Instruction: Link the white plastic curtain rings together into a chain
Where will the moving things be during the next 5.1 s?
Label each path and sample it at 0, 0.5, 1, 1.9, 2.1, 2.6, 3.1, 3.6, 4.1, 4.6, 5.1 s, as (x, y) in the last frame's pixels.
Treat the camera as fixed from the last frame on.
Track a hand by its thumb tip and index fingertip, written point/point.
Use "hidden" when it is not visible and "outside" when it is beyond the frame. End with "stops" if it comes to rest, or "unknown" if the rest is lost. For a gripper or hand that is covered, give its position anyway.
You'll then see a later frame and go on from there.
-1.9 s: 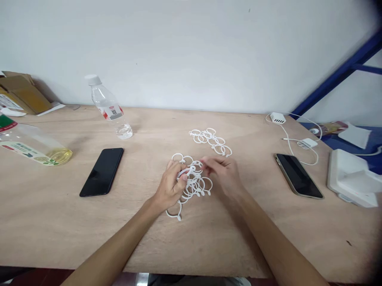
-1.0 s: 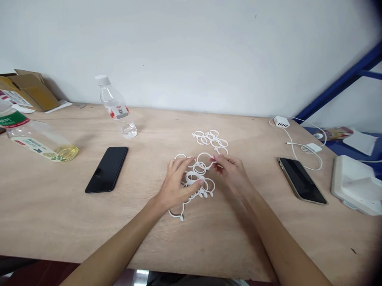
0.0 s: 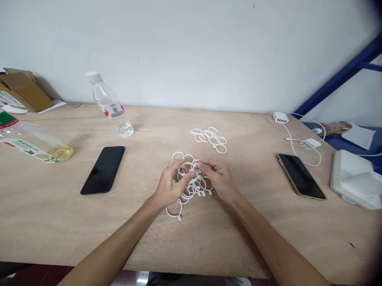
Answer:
white plastic curtain ring: (220, 149) (220, 149) (202, 154) (188, 167) (189, 170) (186, 173) (185, 173) (185, 172) hidden hidden hidden
white plastic curtain ring: (214, 141) (214, 141) (214, 141) (214, 141) (214, 141) (214, 141) (214, 141) (214, 141) (214, 142) (222, 148) (186, 162)
left hand: (193, 172)/(193, 163) (194, 171)/(192, 164) (193, 172)/(192, 163) (192, 176)/(193, 183) (192, 176)/(193, 182) (190, 171)/(189, 177) (188, 169)/(189, 179) (188, 167)/(188, 178) (190, 170)/(194, 169) (190, 171)/(195, 164) (187, 164)/(192, 169)
right hand: (197, 163)/(191, 163) (219, 155)/(217, 150) (209, 153)/(206, 156) (197, 160)/(193, 158) (196, 163)/(194, 164) (193, 164)/(191, 168) (193, 166)/(194, 176) (194, 164)/(194, 173) (213, 146)/(210, 144) (225, 143)/(223, 147) (196, 158)/(191, 163)

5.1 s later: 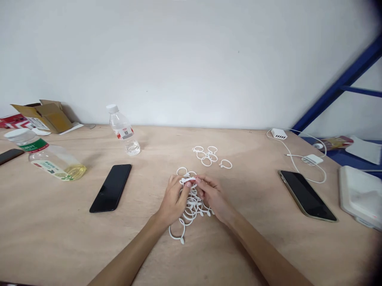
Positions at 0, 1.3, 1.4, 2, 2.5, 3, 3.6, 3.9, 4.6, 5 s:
white plastic curtain ring: (189, 180) (193, 183) (192, 183) (191, 182) (191, 182) (189, 188) (186, 190) (186, 189) hidden hidden
white plastic curtain ring: (226, 164) (226, 164) (226, 164) (226, 164) (226, 164) (226, 164) (226, 165) (223, 166) (189, 184) (191, 188)
left hand: (189, 182)/(194, 187) (192, 189)/(194, 177) (191, 188)/(194, 178) (190, 186)/(193, 180) (187, 184)/(192, 181) (191, 187)/(192, 187) (189, 186)/(187, 195) (188, 184)/(189, 191) (196, 190)/(194, 179) (189, 187)/(194, 186)
right hand: (197, 177)/(193, 182) (200, 175)/(198, 176) (199, 176)/(196, 179) (199, 178)/(195, 173) (198, 178)/(192, 180) (195, 183)/(191, 183) (221, 168)/(217, 166) (225, 170)/(221, 167) (196, 182)/(190, 182) (199, 181)/(192, 181)

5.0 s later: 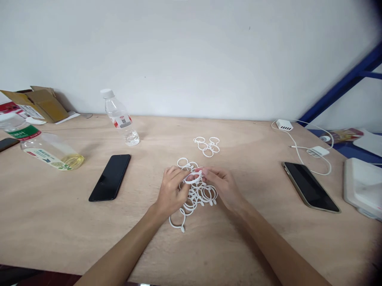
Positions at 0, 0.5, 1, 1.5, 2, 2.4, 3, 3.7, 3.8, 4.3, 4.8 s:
white plastic curtain ring: (208, 153) (208, 153) (208, 153) (208, 154) (211, 155) (197, 168) (196, 177) (191, 182) (192, 179) (191, 182) (190, 182)
left hand: (190, 177)/(195, 176) (192, 178)/(194, 182) (191, 178)/(189, 188) (189, 175)/(189, 185) (190, 175)/(193, 177) (191, 176)/(194, 172) (197, 183)/(197, 173) (198, 182)/(195, 181) (198, 183)/(194, 174) (194, 182)/(190, 188) (192, 182)/(190, 189)
right hand: (201, 171)/(194, 171) (198, 170)/(195, 179) (197, 172)/(199, 184) (208, 158)/(205, 157) (214, 159)/(212, 160) (200, 173)/(199, 171) (196, 181)/(190, 178) (196, 174)/(196, 178) (198, 172)/(197, 176) (198, 172)/(198, 181) (198, 173)/(201, 185)

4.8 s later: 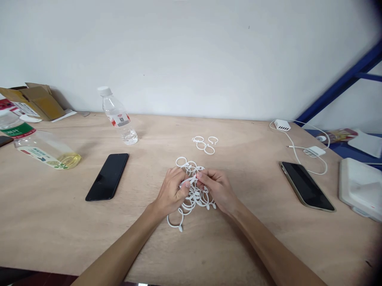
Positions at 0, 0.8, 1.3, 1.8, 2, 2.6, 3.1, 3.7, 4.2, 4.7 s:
white plastic curtain ring: (209, 149) (210, 152) (201, 168) (191, 175) (193, 177) (191, 181) (188, 182) hidden hidden hidden
pair of white plastic curtain rings: (200, 142) (200, 142) (200, 142) (200, 142) (200, 142) (200, 142) (200, 142) (202, 146) (212, 158) (218, 161)
left hand: (190, 181)/(188, 189) (190, 177)/(187, 187) (191, 177)/(193, 174) (192, 176)/(191, 185) (195, 179)/(192, 182) (194, 180)/(192, 186) (193, 180)/(189, 188) (197, 184)/(193, 183) (199, 189)/(199, 174) (200, 189)/(199, 175)
right hand: (197, 172)/(199, 184) (209, 155)/(206, 155) (200, 178)/(196, 179) (192, 188)/(184, 193) (201, 176)/(197, 174) (197, 173)/(199, 185) (200, 165)/(201, 174) (205, 151)/(203, 152) (217, 155)/(220, 159) (223, 157)/(224, 162)

